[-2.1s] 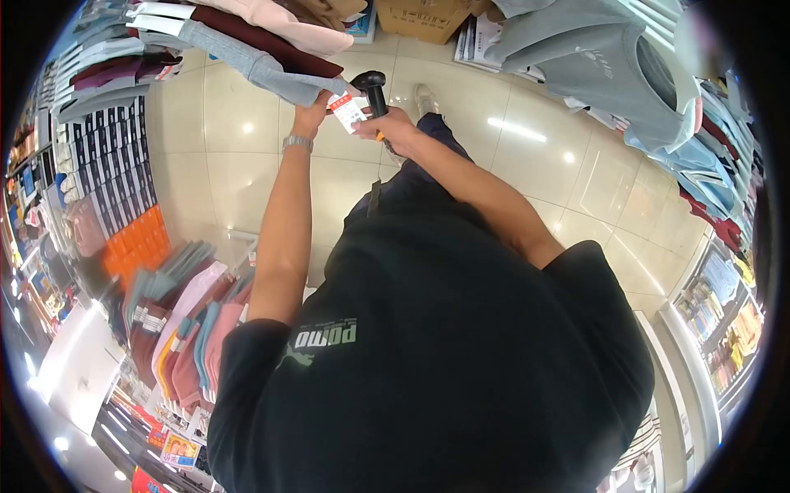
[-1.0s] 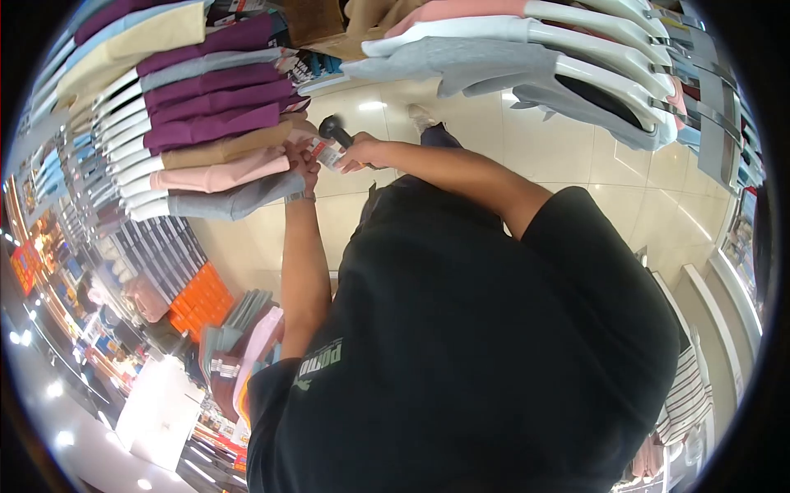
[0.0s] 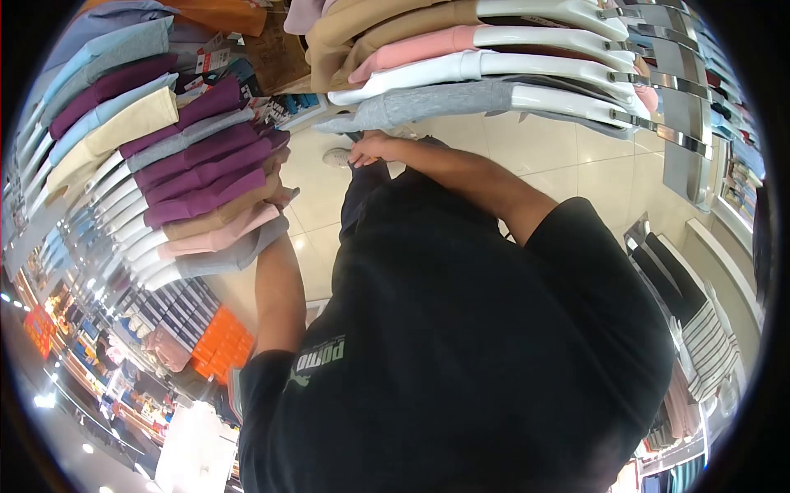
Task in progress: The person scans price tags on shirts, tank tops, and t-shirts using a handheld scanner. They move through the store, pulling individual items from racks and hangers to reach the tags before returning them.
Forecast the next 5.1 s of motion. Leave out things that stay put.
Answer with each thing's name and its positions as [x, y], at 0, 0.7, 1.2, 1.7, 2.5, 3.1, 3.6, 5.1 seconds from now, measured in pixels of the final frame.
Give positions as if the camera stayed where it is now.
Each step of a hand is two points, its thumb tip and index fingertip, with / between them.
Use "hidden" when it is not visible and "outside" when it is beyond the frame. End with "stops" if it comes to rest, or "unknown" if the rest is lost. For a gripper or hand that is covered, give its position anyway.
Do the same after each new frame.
black handheld barcode scanner: [355, 136] [326, 144] [329, 155] [328, 156] [325, 155] [325, 146] [322, 144] [319, 160]
left hand: [273, 167]/[276, 165] [293, 169]/[298, 168] [298, 174]/[297, 174] [298, 178]/[296, 176] [296, 178]/[297, 178] [273, 178]/[283, 177] [262, 164]/[271, 161] [264, 199]/[272, 192]
right hand: [349, 157]/[353, 153] [328, 162]/[328, 164] [328, 170]/[328, 178] [328, 173]/[328, 178] [323, 173]/[324, 178] [324, 163]/[325, 169] [320, 162]/[321, 168] [320, 179]/[322, 180]

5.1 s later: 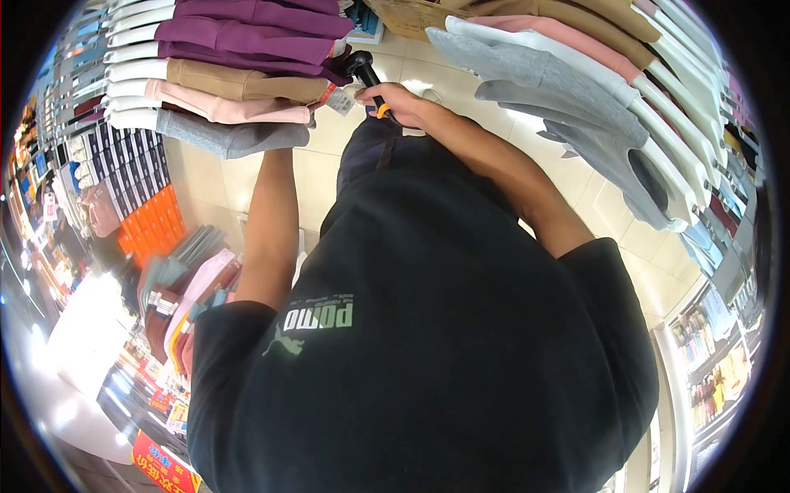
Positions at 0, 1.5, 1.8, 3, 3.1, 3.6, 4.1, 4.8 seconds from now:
black handheld barcode scanner: [369, 78] [376, 70] [369, 33] [378, 61] [377, 61] [378, 65] [387, 59] [434, 85]
red and white price tag: [337, 99] [329, 104] [321, 110] [359, 89] [362, 92] [367, 101] [344, 100] hidden
left hand: [285, 86]/[295, 85] [286, 87]/[295, 84] [284, 86]/[294, 85] [297, 73]/[306, 69] [300, 74]/[310, 69] [305, 85]/[313, 78] [302, 90]/[312, 86] [288, 60]/[301, 50]
right hand: [359, 95]/[358, 98] [365, 87]/[365, 91] [358, 51]/[349, 52] [371, 68]/[357, 71] [373, 72]/[358, 75] [380, 83]/[359, 85] [391, 77]/[374, 81] [431, 59]/[415, 57]

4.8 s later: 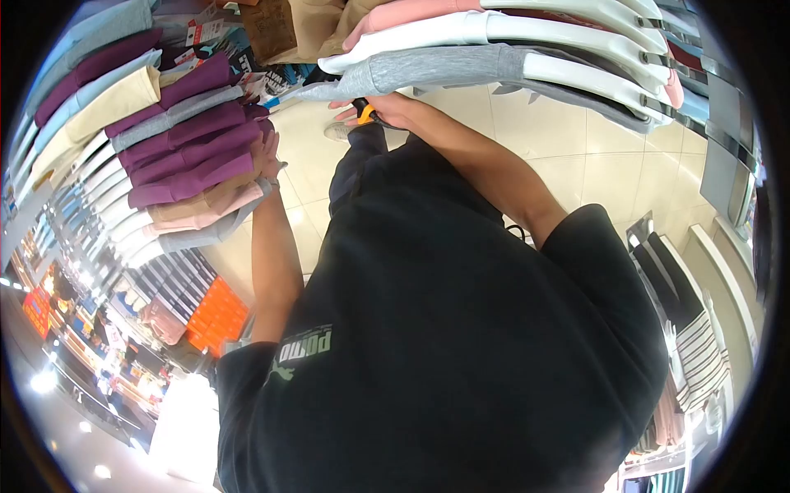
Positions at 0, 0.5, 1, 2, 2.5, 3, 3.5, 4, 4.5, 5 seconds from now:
black handheld barcode scanner: [363, 110] [385, 121] [323, 102] [310, 214] [308, 223] [343, 202] [355, 144] [307, 200] [259, 219] [228, 235]
red and white price tag: hidden hidden hidden [297, 216] [297, 219] [312, 180] hidden hidden hidden hidden
left hand: [249, 144]/[256, 130] [236, 115]/[241, 111] [242, 167]/[247, 152] [270, 208]/[265, 195] [268, 211]/[265, 196] [284, 175]/[278, 164] [298, 163]/[303, 156] [289, 233]/[292, 226] [252, 247]/[254, 241] [223, 253]/[225, 248]
right hand: [345, 91]/[334, 95] [365, 109]/[360, 108] [332, 119]/[324, 120] [321, 227]/[309, 221] [324, 237]/[310, 229] [340, 210]/[331, 202] [361, 160]/[367, 158] [321, 205]/[327, 198] [269, 226]/[275, 221] [235, 242]/[241, 237]

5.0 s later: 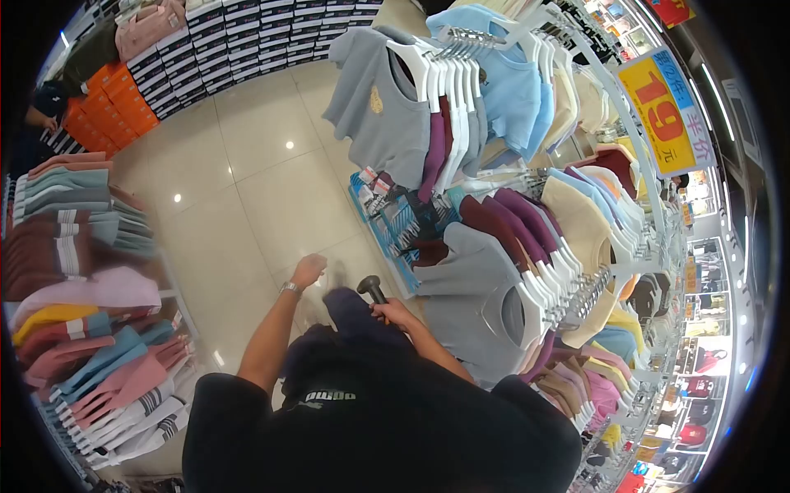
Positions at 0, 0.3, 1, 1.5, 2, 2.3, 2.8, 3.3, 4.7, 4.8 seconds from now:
black handheld barcode scanner: [375, 293] [377, 268] [405, 262] [376, 243] [352, 206] [356, 216] [374, 208] [391, 209] [416, 263] [414, 267]
gray t-shirt with heart patch: [380, 113] [380, 113] [381, 108] [373, 103] [364, 102] [365, 108] [381, 111] [389, 117] [381, 134] [381, 134]
red and white price tag: hidden hidden hidden [339, 192] [331, 200] [337, 204] [351, 200] [362, 200] hidden hidden
left hand: [325, 262]/[326, 261] [341, 227]/[340, 223] [376, 172]/[371, 168] [341, 170]/[341, 181] [336, 181]/[336, 188] [341, 182]/[342, 190] [354, 178]/[352, 185] [358, 181]/[356, 185] [393, 166]/[388, 162] [397, 162]/[391, 158]
right hand: [373, 306]/[372, 309] [375, 281]/[376, 285] [400, 271]/[399, 279] [368, 253]/[367, 260] [344, 205]/[333, 210] [347, 212]/[337, 216] [366, 205]/[354, 209] [383, 210]/[372, 213] [423, 242]/[412, 241] [420, 245]/[410, 245]

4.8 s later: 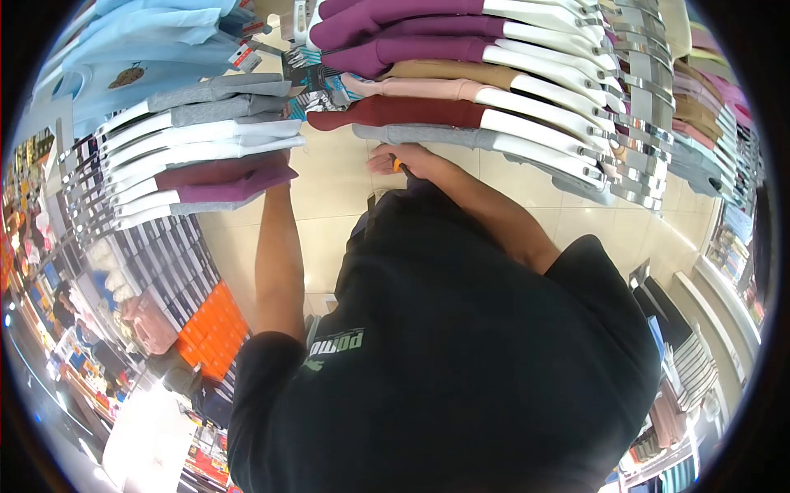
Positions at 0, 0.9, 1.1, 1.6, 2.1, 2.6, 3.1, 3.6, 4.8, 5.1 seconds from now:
black handheld barcode scanner: [400, 165] [371, 170] [354, 192] [341, 210] [342, 205] [340, 212] [337, 216] [342, 212] [364, 179] [346, 196]
red and white price tag: hidden [321, 175] [326, 198] [317, 238] [320, 229] [312, 236] [309, 222] [315, 211] hidden hidden
left hand: [265, 132]/[260, 132] [278, 166]/[270, 163] [308, 192]/[300, 182] [302, 212]/[311, 207] [304, 213]/[313, 212] [296, 220]/[308, 212] [294, 209]/[300, 199] [302, 203]/[308, 194] [279, 187]/[287, 179] [289, 220]/[290, 204]
right hand: [375, 149]/[372, 156] [362, 187]/[360, 189] [340, 213]/[344, 210] [335, 241]/[342, 222] [343, 239]/[348, 221] [339, 247]/[343, 225] [336, 250]/[341, 230] [338, 246]/[345, 225] [357, 209]/[362, 190] [342, 223]/[349, 208]

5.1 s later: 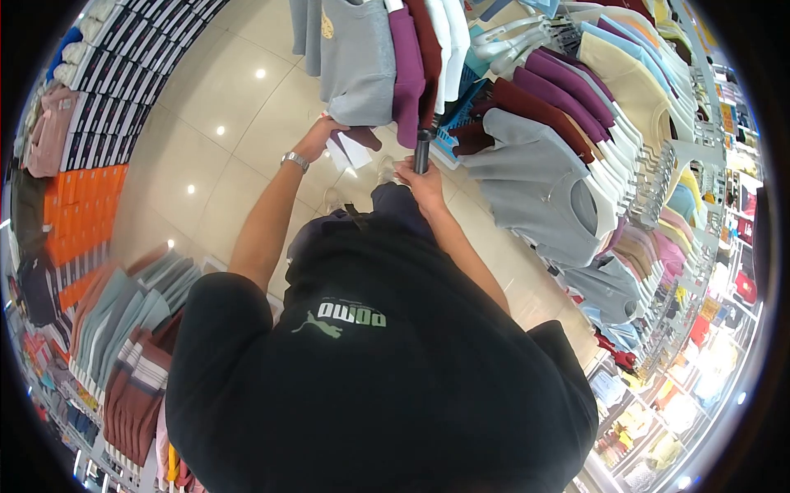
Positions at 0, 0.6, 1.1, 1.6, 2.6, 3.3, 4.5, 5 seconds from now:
black handheld barcode scanner: [422, 149] [394, 147] [405, 151] [413, 159] [437, 274] [472, 354] [508, 365] [512, 376]
left hand: [347, 125]/[350, 118] [373, 141]/[370, 141] [352, 133]/[349, 131] [349, 134]/[342, 119] [345, 203]/[347, 201] [486, 279]/[482, 274] [539, 289]/[536, 279] [577, 345]/[575, 336]
right hand: [398, 166]/[408, 161] [370, 163]/[383, 157] [379, 174]/[386, 162] [386, 177]/[393, 166] [428, 287]/[431, 292] [465, 349]/[459, 348] [508, 361]/[502, 361] [512, 373]/[508, 374]

